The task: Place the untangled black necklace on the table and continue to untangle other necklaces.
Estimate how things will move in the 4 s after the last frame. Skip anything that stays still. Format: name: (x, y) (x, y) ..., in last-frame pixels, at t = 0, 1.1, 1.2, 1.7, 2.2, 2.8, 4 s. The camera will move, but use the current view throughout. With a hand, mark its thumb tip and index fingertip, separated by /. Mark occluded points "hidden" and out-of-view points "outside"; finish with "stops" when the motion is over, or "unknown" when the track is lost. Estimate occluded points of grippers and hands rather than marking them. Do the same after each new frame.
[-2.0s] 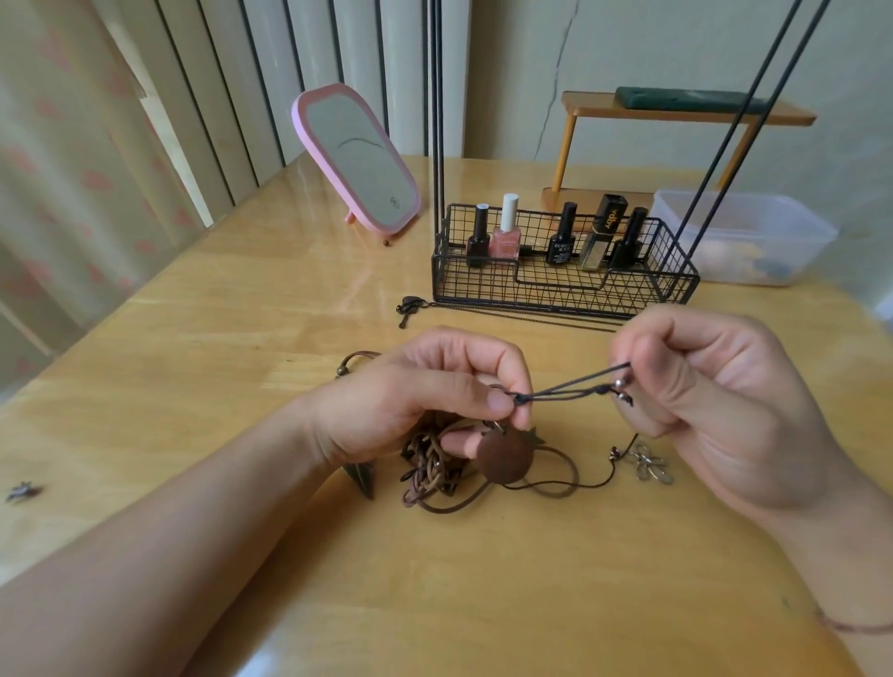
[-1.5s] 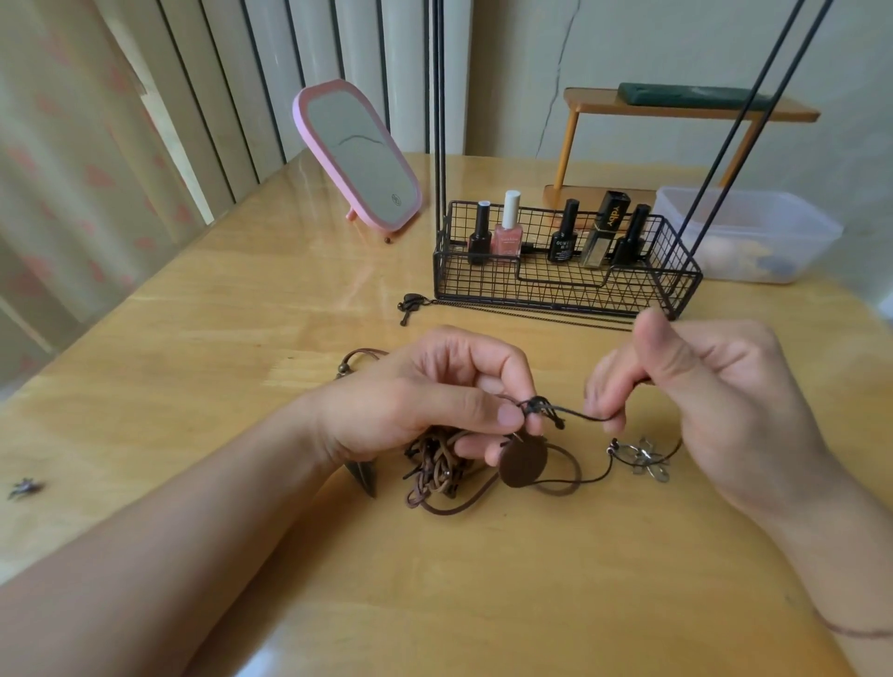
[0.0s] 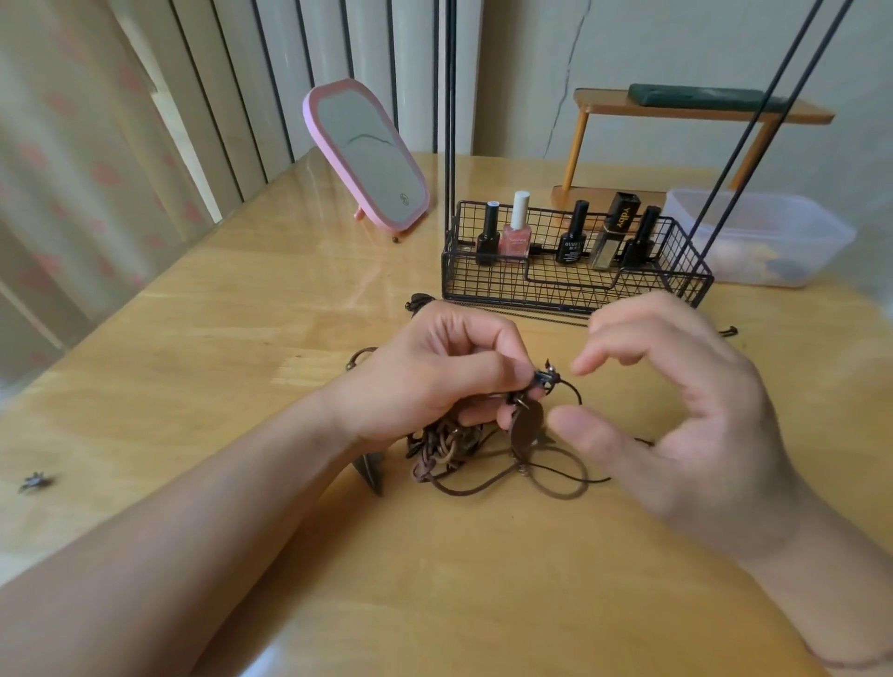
left hand: (538, 381)/(537, 400) (525, 371)/(532, 392) (528, 365)/(536, 388) (523, 360)/(527, 381) (524, 375)/(533, 391) (527, 371)/(533, 395) (515, 344)/(519, 371)
right hand: (559, 400)/(569, 371) (571, 352)/(572, 373) (578, 350)/(578, 364) (582, 360)/(578, 352) (567, 377)/(551, 371) (558, 375)/(545, 390) (595, 355)/(594, 364)

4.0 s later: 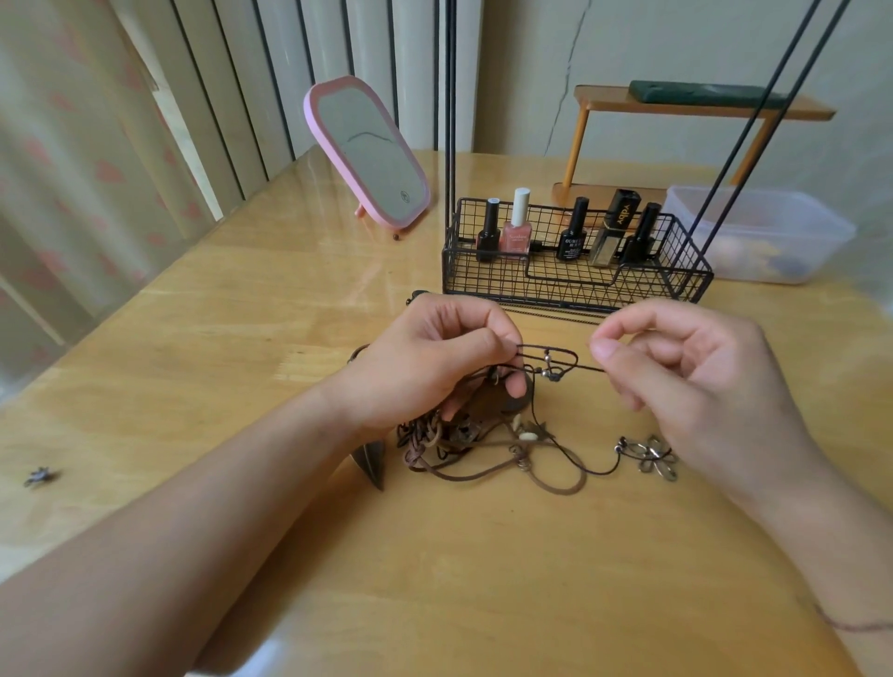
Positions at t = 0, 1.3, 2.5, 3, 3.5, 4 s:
black cord necklace with silver flower pendant: (575, 398) (587, 390) (555, 406) (557, 390) (569, 396) (564, 397)
left hand: (515, 339)/(519, 367) (516, 346)/(525, 369) (514, 342)/(537, 339) (516, 344)/(537, 319) (550, 378)/(543, 353) (541, 367)/(555, 367)
right hand: (595, 351)/(594, 359) (571, 344)/(578, 350) (548, 431)/(547, 438) (524, 389)/(525, 388) (576, 381)/(532, 347) (573, 371)/(568, 324)

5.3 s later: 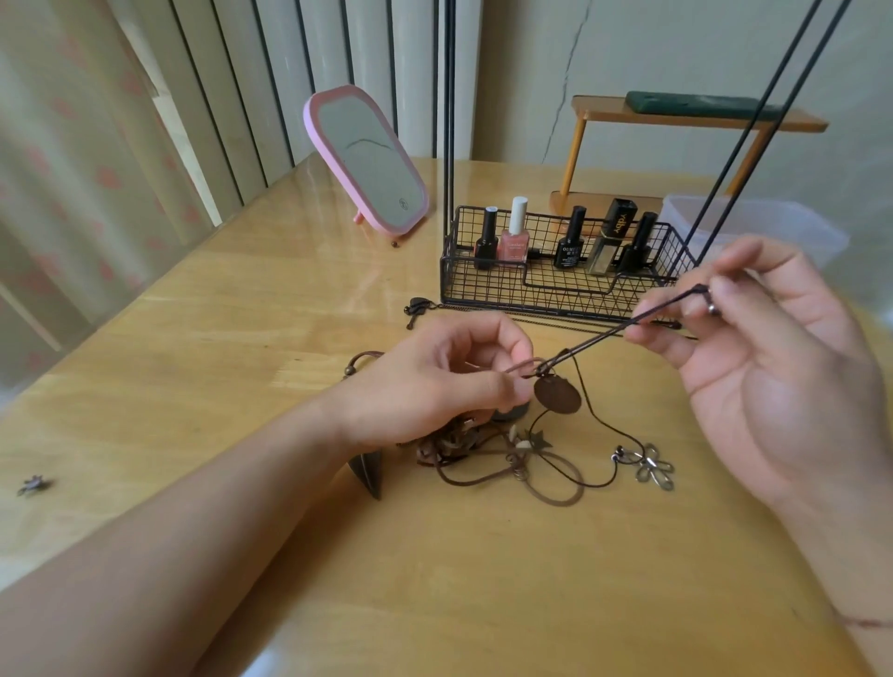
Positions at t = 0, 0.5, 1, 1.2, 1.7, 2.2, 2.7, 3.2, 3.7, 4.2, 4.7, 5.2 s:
black cord necklace with silver flower pendant: (593, 370) (592, 385) (572, 427) (561, 421) (578, 429) (584, 392) (591, 390) (594, 381) (595, 378) (562, 396) (557, 411) (588, 400)
left hand: (534, 390)/(526, 382) (532, 374)/(533, 392) (530, 368)/(530, 379) (539, 379)/(536, 389) (518, 381)/(514, 393) (513, 372)/(514, 387) (527, 366)/(539, 375) (521, 356)/(529, 367) (523, 356)/(527, 377) (514, 332)/(515, 349) (532, 351)/(532, 363) (534, 371)/(526, 386)
right hand: (701, 283)/(717, 268) (705, 305)/(722, 280) (601, 342)/(581, 371) (542, 398)/(554, 403) (566, 415)/(557, 416) (645, 303)/(652, 378) (714, 322)/(719, 357) (725, 334)/(728, 356) (715, 308)/(700, 316) (596, 364)/(582, 420) (543, 382)/(553, 371) (601, 353)/(593, 398)

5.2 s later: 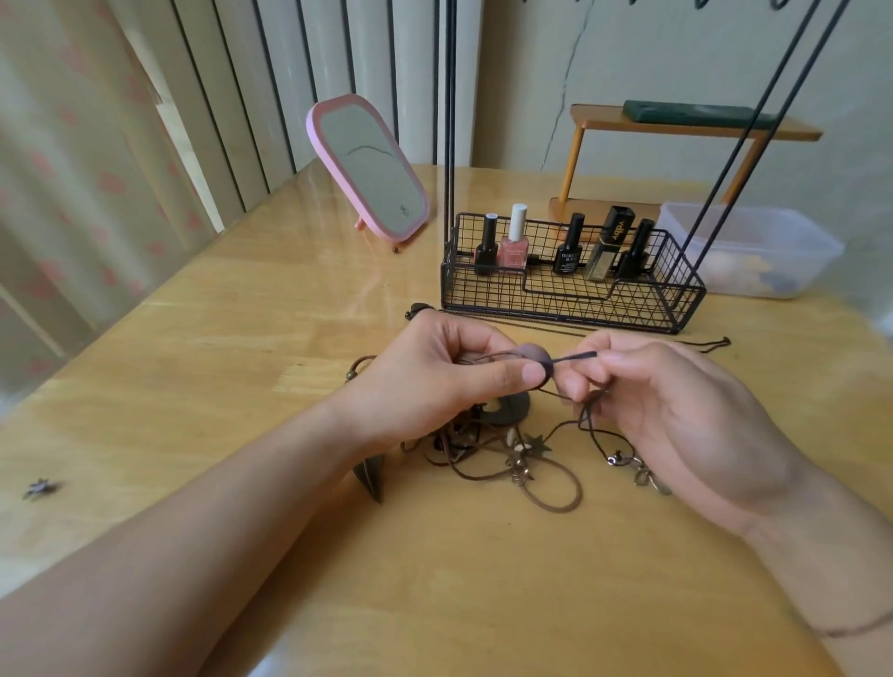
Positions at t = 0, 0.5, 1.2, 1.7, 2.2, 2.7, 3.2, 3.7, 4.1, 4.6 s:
black cord necklace with silver flower pendant: (586, 405) (609, 344) (585, 335) (694, 299) (704, 321) (707, 315) (587, 391) (554, 331) (559, 345) (555, 347)
tangled bunch of brown cord necklaces with pendants: (470, 438) (472, 435) (472, 440) (469, 446) (469, 442) (473, 444) (445, 448) (445, 448) (445, 448) (443, 461)
left hand: (534, 376)/(526, 391) (521, 354)/(505, 374) (536, 368)/(534, 366) (526, 377)/(544, 378) (520, 365)/(521, 383) (517, 384)/(486, 419) (576, 383)/(576, 341) (416, 294)/(417, 306) (416, 299)/(410, 286) (407, 423)/(435, 408)
right hand: (599, 358)/(592, 402) (721, 320)/(666, 342) (591, 356)/(572, 343) (753, 263)/(736, 280) (825, 262)/(821, 292) (866, 257)/(854, 278) (581, 357)/(562, 380) (674, 334)/(660, 337) (626, 356)/(614, 336) (505, 543)/(510, 545)

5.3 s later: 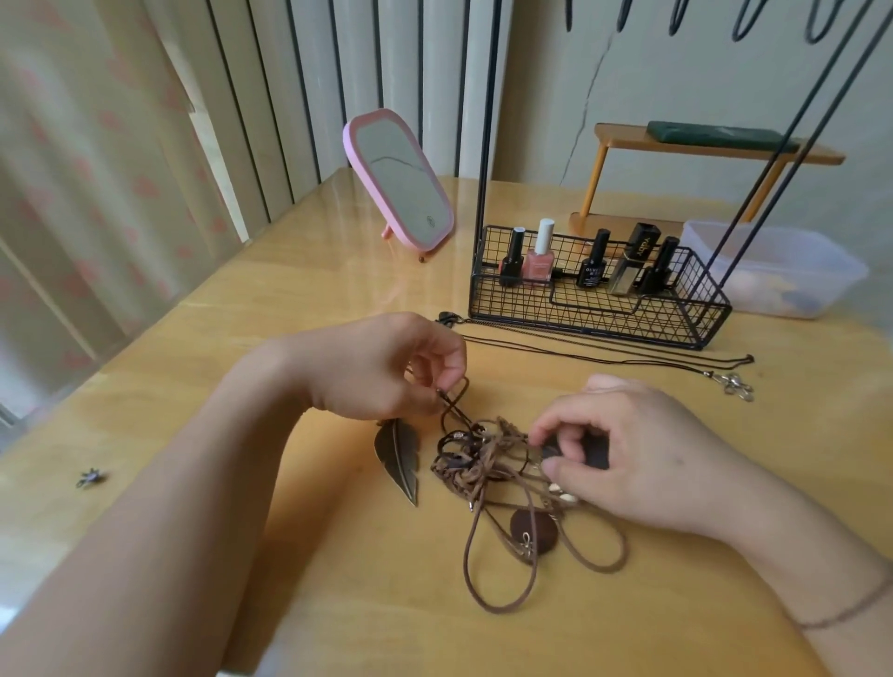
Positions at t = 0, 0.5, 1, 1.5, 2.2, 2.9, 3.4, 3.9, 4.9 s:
tangled bunch of brown cord necklaces with pendants: (488, 461) (531, 421) (527, 429) (520, 444) (541, 457) (519, 466) (515, 456) (490, 437) (460, 415)
left hand: (439, 407)/(442, 396) (469, 320)/(471, 313) (524, 316)/(526, 309) (534, 380)/(566, 351) (495, 408)/(549, 412) (518, 434)/(539, 431) (517, 445)/(541, 408) (519, 381)/(566, 395) (518, 340)/(546, 366)
right hand: (540, 465)/(529, 454) (661, 498)/(638, 490) (559, 388)/(536, 352) (635, 321)/(612, 345) (745, 290)/(718, 307) (677, 328)/(676, 328) (589, 390)/(590, 393) (656, 373)/(605, 389) (782, 287)/(778, 364)

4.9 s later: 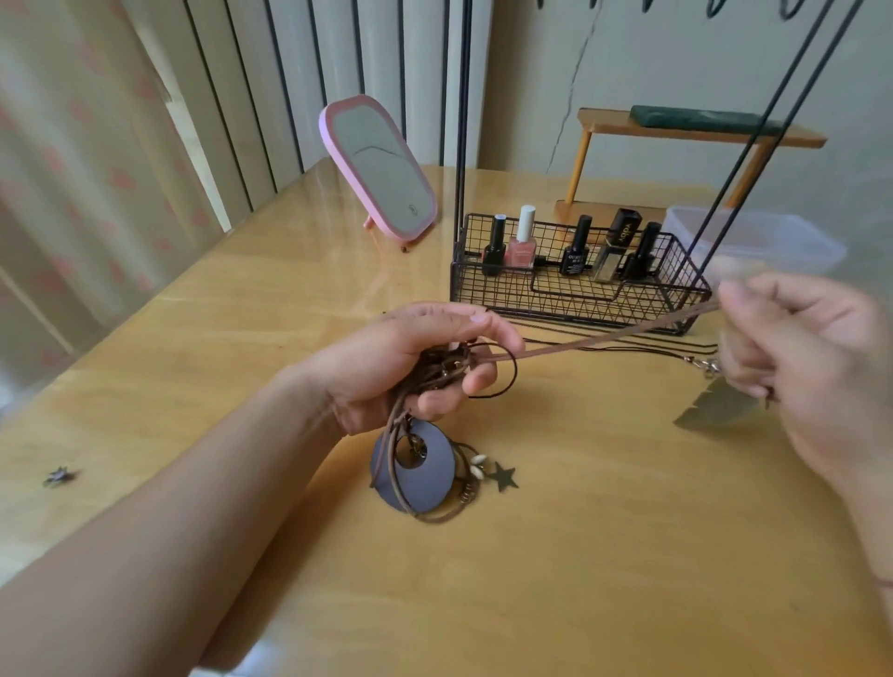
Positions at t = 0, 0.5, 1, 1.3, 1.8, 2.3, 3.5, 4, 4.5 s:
tangled bunch of brown cord necklaces with pendants: (440, 405) (443, 414) (447, 423) (444, 414) (452, 418) (458, 424) (494, 447) (504, 452) (538, 455)
left hand: (491, 327)/(520, 353) (508, 351)/(547, 348) (527, 365)/(565, 364) (509, 362)/(519, 353) (511, 372)/(542, 357) (520, 380)/(557, 352) (553, 444)/(604, 344) (556, 410)/(600, 370) (621, 523)/(643, 382)
right hand: (749, 267)/(748, 346) (563, 404)/(564, 382) (533, 411)/(538, 417) (644, 400)/(663, 428) (650, 362)/(600, 369) (646, 350)/(614, 327) (720, 299)/(739, 322) unknown

